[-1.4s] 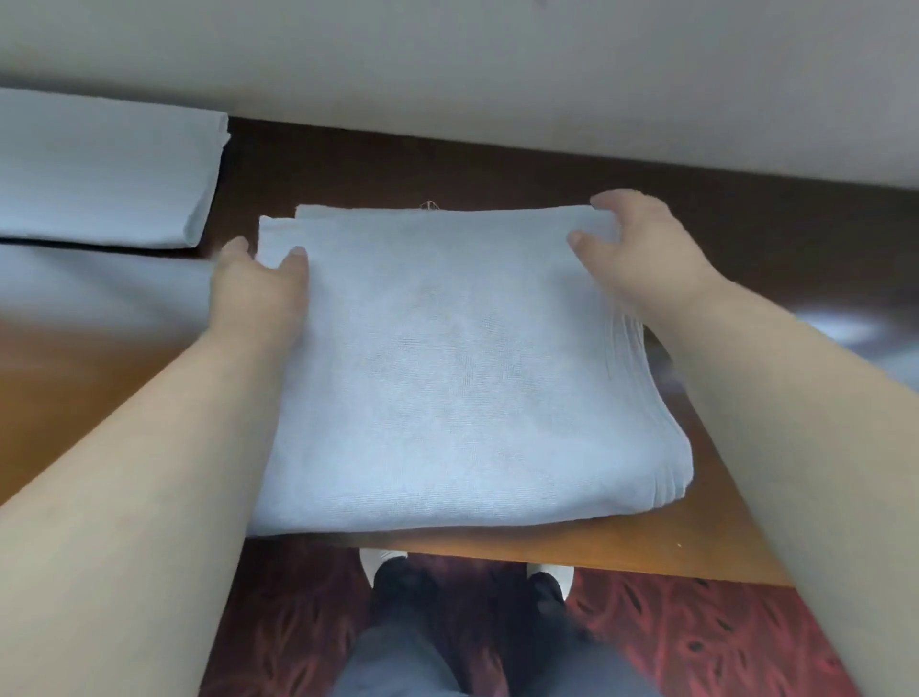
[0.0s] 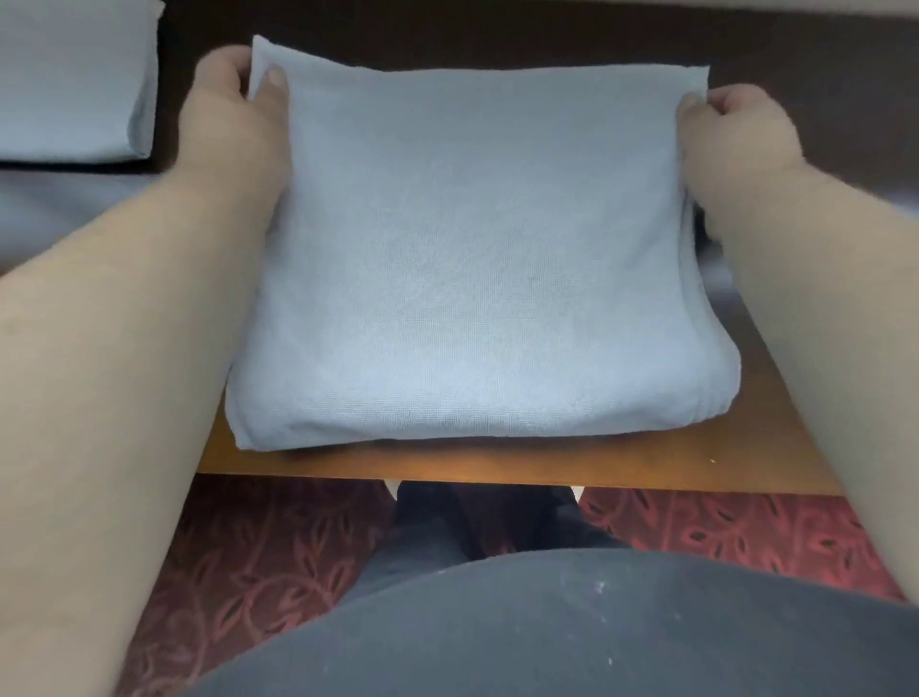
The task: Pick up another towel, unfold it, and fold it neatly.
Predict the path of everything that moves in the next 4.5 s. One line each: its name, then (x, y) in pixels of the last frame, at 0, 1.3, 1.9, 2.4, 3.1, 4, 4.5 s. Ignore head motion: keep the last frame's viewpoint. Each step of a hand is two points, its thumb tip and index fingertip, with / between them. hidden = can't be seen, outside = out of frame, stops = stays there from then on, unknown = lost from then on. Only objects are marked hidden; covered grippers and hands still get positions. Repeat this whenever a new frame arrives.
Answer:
white towel with embossed lettering: (484, 251) (479, 279) (479, 282) (478, 286) (470, 273) (478, 286) (490, 337)
left hand: (270, 62)/(263, 54) (268, 367)/(242, 344) (261, 306)/(235, 289) (279, 288)/(271, 215) (417, 207)/(394, 129) (357, 440)/(328, 359) (297, 485)/(309, 436)
right hand: (689, 88)/(691, 97) (718, 372)/(729, 369) (697, 263)/(707, 252) (643, 225)/(669, 171) (531, 208)/(563, 143) (614, 406)/(665, 311) (664, 493)/(662, 426)

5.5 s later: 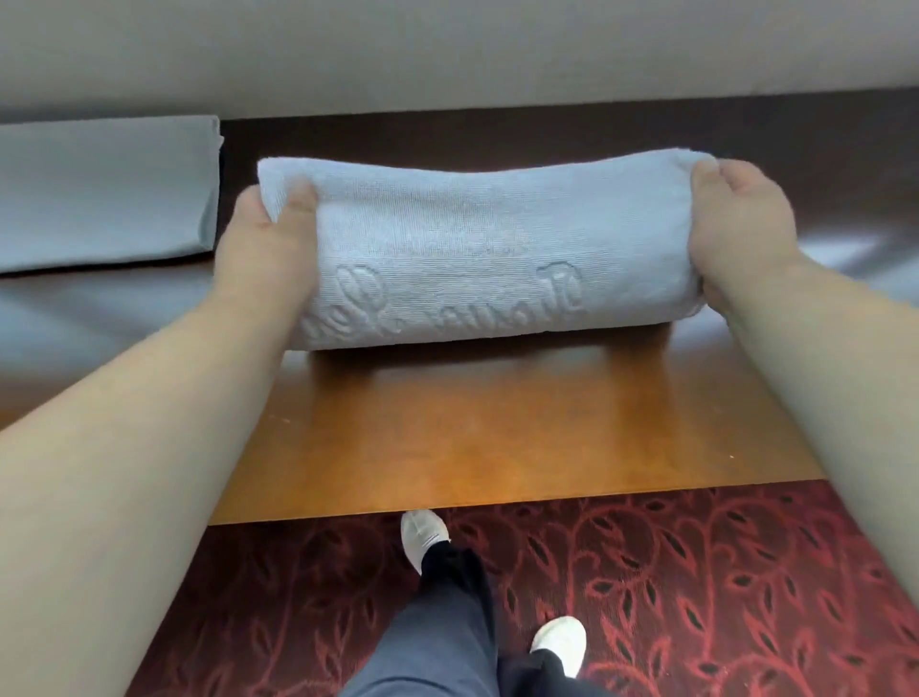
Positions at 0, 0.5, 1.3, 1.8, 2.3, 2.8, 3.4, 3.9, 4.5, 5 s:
white towel with embossed lettering: (488, 251) (485, 257) (504, 245) (493, 249) (483, 253) (472, 303) (469, 305) (443, 323) (478, 301) (438, 134)
left hand: (300, 178)/(294, 200) (311, 188)/(280, 208) (482, 231)/(459, 181) (475, 242)/(475, 200) (435, 204)/(415, 193) (431, 320)/(393, 344) (445, 340)/(395, 363) (401, 334)/(376, 376) (408, 331)/(402, 293) (425, 179)/(393, 209)
right hand: (703, 157)/(681, 168) (669, 157)/(660, 185) (601, 200)/(622, 160) (546, 223)/(567, 168) (622, 196)/(639, 159) (471, 274)/(542, 231) (486, 352)/(503, 343) (446, 401)/(448, 395) (476, 366)/(453, 333) (422, 365)/(420, 190)

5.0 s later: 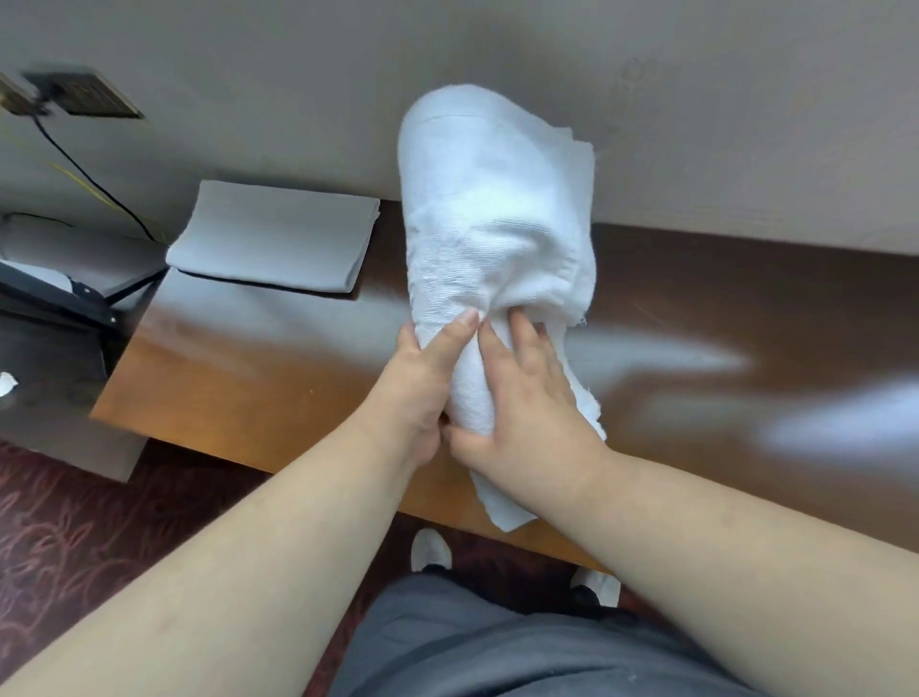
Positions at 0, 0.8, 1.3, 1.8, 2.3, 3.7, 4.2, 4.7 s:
white towel with embossed lettering: (495, 280) (444, 372) (448, 376) (463, 389) (448, 375) (437, 364) (453, 374) (399, 347)
left hand: (475, 312)/(463, 310) (374, 296)/(348, 278) (456, 325)/(470, 268) (540, 377)/(538, 375) (412, 327)/(393, 316) (346, 379)/(361, 331) (350, 322)/(353, 323) (272, 298)/(288, 298)
right hand: (444, 425)/(475, 312) (551, 432)/(591, 421) (561, 407)/(566, 407) (588, 389)/(582, 413) (539, 382)/(562, 391) (514, 450)/(528, 433) (564, 421)/(564, 413) (526, 341)/(515, 352)

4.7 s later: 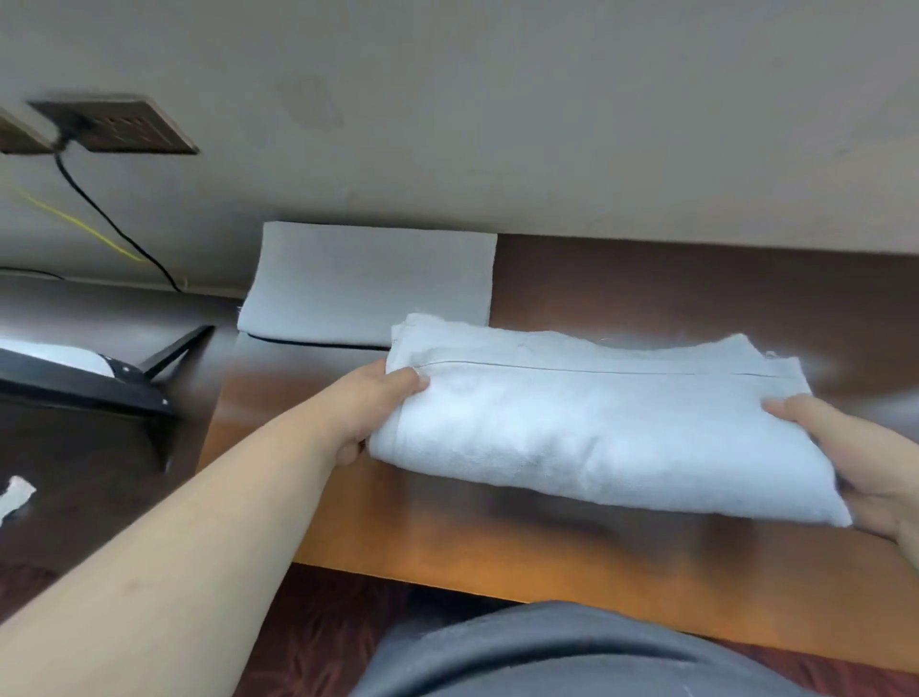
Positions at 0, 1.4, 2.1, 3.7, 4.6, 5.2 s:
white towel with embossed lettering: (596, 424) (354, 262) (376, 281) (305, 261) (354, 275) (344, 266)
left hand: (422, 376)/(434, 370) (211, 237)/(208, 216) (249, 261)/(248, 268) (235, 98)/(253, 126) (235, 246)/(257, 262) (234, 248)/(234, 255)
right hand: (758, 406)/(728, 414) (502, 299)/(493, 256) (484, 267)/(496, 274) (385, 224)/(322, 286) (569, 206)/(511, 247) (435, 292)/(512, 260)

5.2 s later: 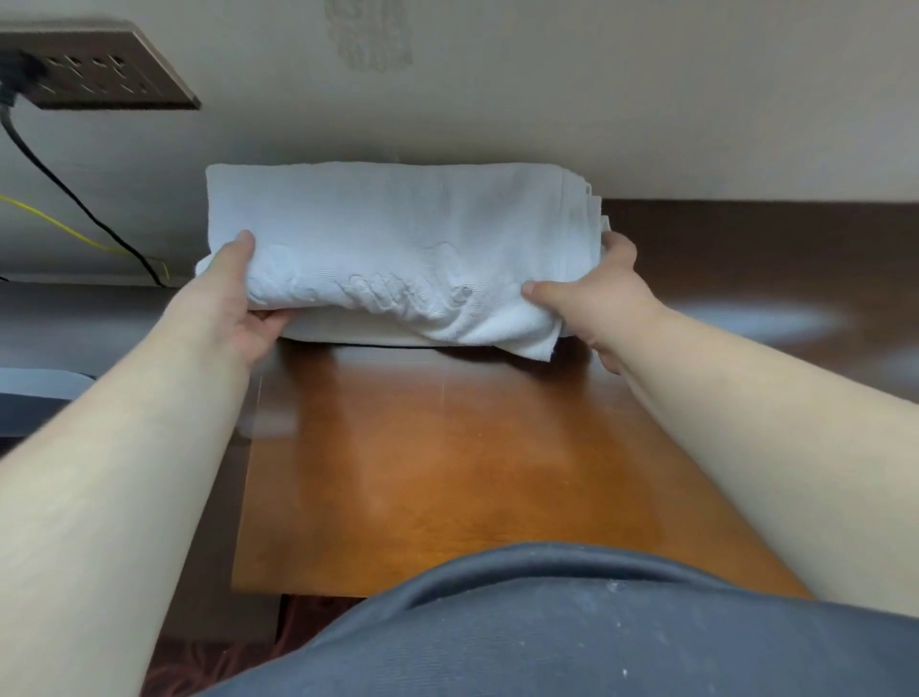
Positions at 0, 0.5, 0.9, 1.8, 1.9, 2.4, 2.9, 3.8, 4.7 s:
white towel with embossed lettering: (405, 249) (421, 223) (453, 212) (632, 391) (629, 418) (708, 443) (723, 453) (662, 444) (666, 434)
left hand: (262, 233)/(258, 242) (255, 234)/(273, 242) (302, 123)/(322, 143) (435, 415)/(447, 381) (456, 444)/(455, 421) (815, 342)/(744, 286) (890, 367)/(819, 351) (489, 425)/(442, 385) (499, 383)/(480, 428)
right hand: (525, 275)/(599, 231) (555, 256)/(599, 187) (644, 221)/(681, 228) (821, 415)/(775, 351) (790, 446)/(754, 391) (863, 396)/(747, 392) (782, 397)/(732, 396) (800, 354)/(806, 343) (801, 397)/(785, 401)

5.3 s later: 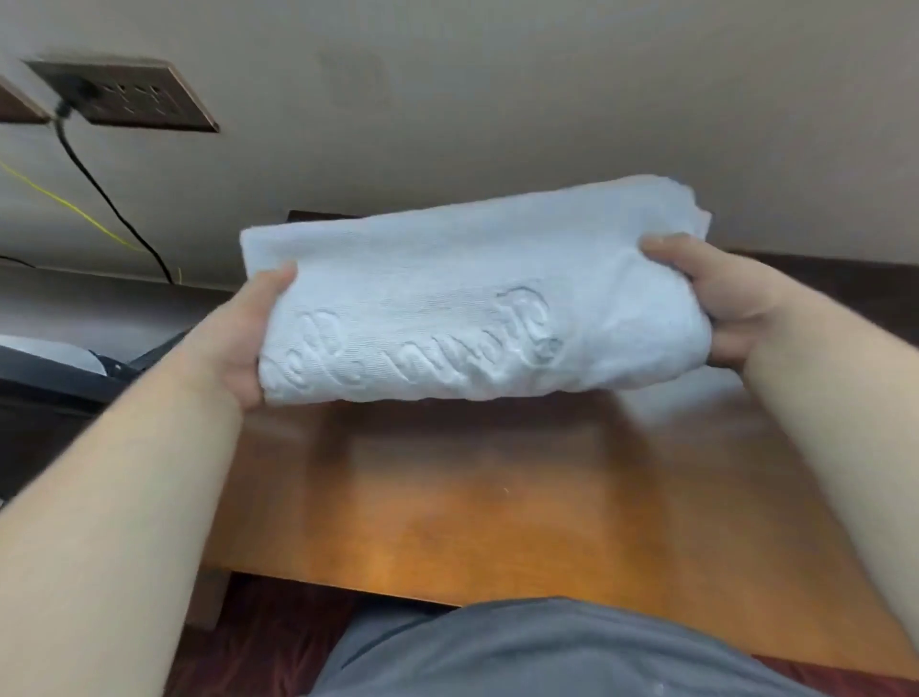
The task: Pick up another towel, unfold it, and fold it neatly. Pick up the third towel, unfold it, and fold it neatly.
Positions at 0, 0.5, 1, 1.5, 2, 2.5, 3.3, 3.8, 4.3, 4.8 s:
white towel with embossed lettering: (481, 297) (468, 285) (428, 259) (406, 263) (395, 261) (395, 268) (582, 425) hidden hidden hidden
left hand: (301, 271)/(337, 290) (350, 255)/(356, 285) (298, 204)/(310, 234) (289, 229)/(303, 254) (274, 220)/(219, 191) (353, 258)/(332, 213) outside unknown
right hand: (636, 253)/(600, 264) (575, 234)/(580, 258) (558, 216)/(573, 233) (528, 231)/(544, 243) (529, 218)/(584, 195) (472, 257)/(513, 213) outside unknown

